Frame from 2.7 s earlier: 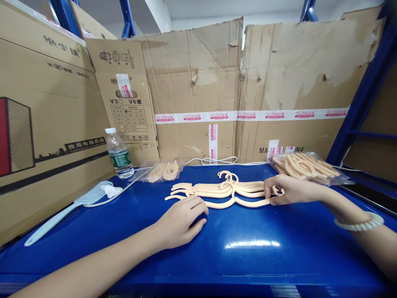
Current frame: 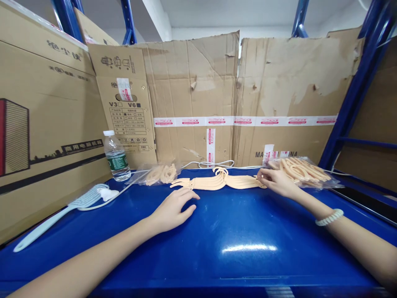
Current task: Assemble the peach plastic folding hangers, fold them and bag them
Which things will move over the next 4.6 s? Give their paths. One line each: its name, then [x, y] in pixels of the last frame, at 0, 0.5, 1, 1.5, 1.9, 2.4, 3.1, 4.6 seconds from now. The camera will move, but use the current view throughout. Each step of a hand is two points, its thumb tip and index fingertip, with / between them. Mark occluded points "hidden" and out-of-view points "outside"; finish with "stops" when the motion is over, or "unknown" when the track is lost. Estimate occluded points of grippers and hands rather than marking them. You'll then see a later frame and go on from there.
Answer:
left hand: [194, 206]/[200, 201] [189, 206]/[192, 209] [189, 207]/[191, 209] [186, 207]/[187, 208] [186, 209]/[187, 209] [185, 208]/[185, 207] [184, 209]/[184, 208] [188, 214]/[191, 214]
right hand: [260, 179]/[261, 182] [254, 176]/[263, 188] [253, 176]/[264, 188] [253, 177]/[264, 188] [252, 177]/[263, 189] [253, 181]/[258, 187] [258, 182]/[254, 183] [254, 188]/[251, 188]

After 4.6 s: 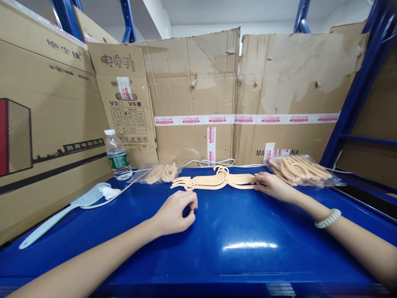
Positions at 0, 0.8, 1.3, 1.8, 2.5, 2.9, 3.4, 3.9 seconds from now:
peach plastic folding hanger: [226, 184] [236, 166] [226, 177] [224, 186] [222, 184] stops
left hand: [189, 212]/[192, 212] [197, 205]/[202, 192] [198, 200]/[190, 172] [200, 196]/[200, 190] [197, 191]/[197, 188] [196, 191]/[196, 188] [195, 190]/[196, 187] [194, 189]/[194, 184]
right hand: [255, 186]/[252, 186] [259, 182]/[265, 180] [254, 194]/[256, 190] [256, 193]/[250, 192] [254, 185]/[251, 185] [254, 180]/[249, 182] [256, 180]/[249, 180] [252, 182]/[246, 177]

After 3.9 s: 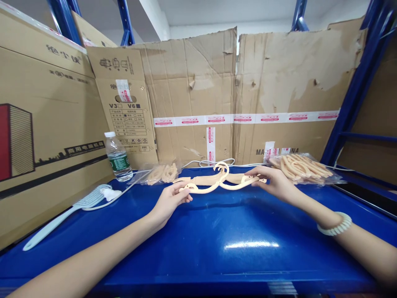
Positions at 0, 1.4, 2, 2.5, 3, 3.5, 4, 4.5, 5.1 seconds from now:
peach plastic folding hanger: [220, 182] [225, 198] [222, 196] [219, 205] [223, 214] [221, 215] [221, 214] [220, 213] [218, 209]
left hand: [193, 189]/[193, 185] [213, 224]/[220, 198] [212, 216]/[217, 192] [207, 215]/[219, 199] [212, 219]/[218, 206] [210, 220]/[217, 206] [209, 222]/[213, 215] [211, 222]/[216, 209] [209, 224]/[217, 210]
right hand: [251, 182]/[246, 177] [227, 197]/[226, 193] [230, 194]/[227, 192] [226, 203]/[219, 193] [225, 205]/[222, 195] [230, 207]/[227, 205] [230, 214]/[225, 212] [230, 217]/[225, 208] [232, 220]/[224, 206]

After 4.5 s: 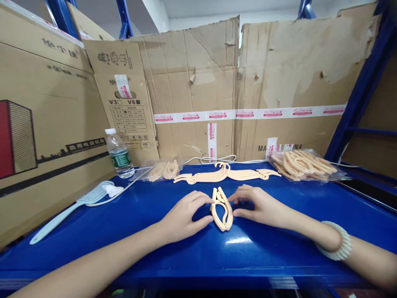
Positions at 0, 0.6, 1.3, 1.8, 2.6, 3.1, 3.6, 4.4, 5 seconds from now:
peach plastic folding hanger: [226, 175] [226, 175] [226, 175] [226, 175] [226, 175] [226, 176] [228, 176] [237, 158] [224, 171]
left hand: [212, 218]/[218, 205] [211, 220]/[218, 206] [210, 220]/[218, 206] [210, 220]/[217, 205] [199, 199]/[204, 197] [199, 201]/[205, 199] [200, 201]/[206, 199] [201, 193]/[201, 185] [203, 193]/[202, 182]
right hand: [232, 213]/[226, 204] [233, 216]/[225, 203] [233, 215]/[223, 199] [232, 217]/[223, 201] [257, 172]/[264, 181] [258, 180]/[253, 175] [256, 181]/[254, 180] [270, 173]/[270, 172] [256, 183]/[253, 182]

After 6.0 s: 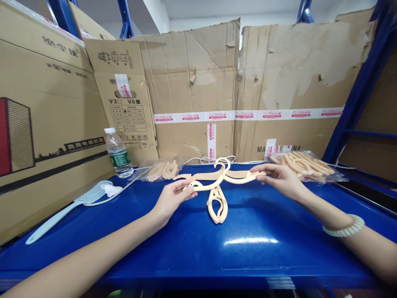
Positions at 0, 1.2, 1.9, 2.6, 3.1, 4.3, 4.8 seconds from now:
peach plastic folding hanger: [217, 205] [217, 205] [217, 205] [218, 203] [214, 200] stops
peach plastic folding hanger: [223, 176] [222, 195] [223, 196] [238, 199] [233, 200] stops
left hand: [197, 187]/[195, 182] [213, 209]/[217, 189] [213, 213]/[216, 184] [213, 241]/[229, 218] [211, 236]/[222, 216] unknown
right hand: [255, 178]/[252, 173] [241, 212]/[224, 191] [242, 211]/[227, 192] [240, 207]/[233, 191] [238, 218]/[230, 197] [241, 223]/[229, 193] [241, 222]/[229, 193]

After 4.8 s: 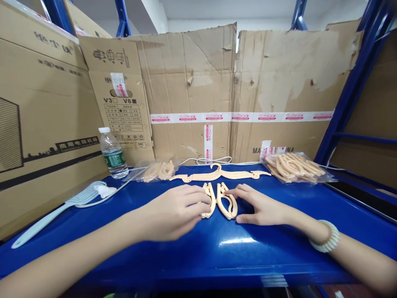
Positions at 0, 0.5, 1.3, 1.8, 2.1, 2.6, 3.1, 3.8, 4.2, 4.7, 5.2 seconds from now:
peach plastic folding hanger: [221, 174] [221, 174] [221, 174] [221, 174] [221, 174] [221, 175] [223, 177] [226, 174] [225, 173] [233, 158] [226, 162]
left hand: [199, 226]/[217, 223] [200, 212]/[206, 208] [186, 194]/[184, 202] [187, 193]/[181, 203] [191, 194]/[186, 199] [190, 197]/[191, 198] [192, 200]/[195, 201] [194, 199]/[195, 200] [194, 200]/[196, 200] [193, 194]/[194, 184] [192, 190]/[184, 170]
right hand: [236, 222]/[224, 194] [233, 218]/[224, 196] [241, 198]/[232, 195] [245, 193]/[238, 191] [251, 184]/[245, 177] [249, 184]/[242, 179] [248, 183]/[246, 185] [248, 182]/[250, 184] [249, 181]/[251, 183] [257, 172]/[260, 173] [251, 177]/[253, 178]

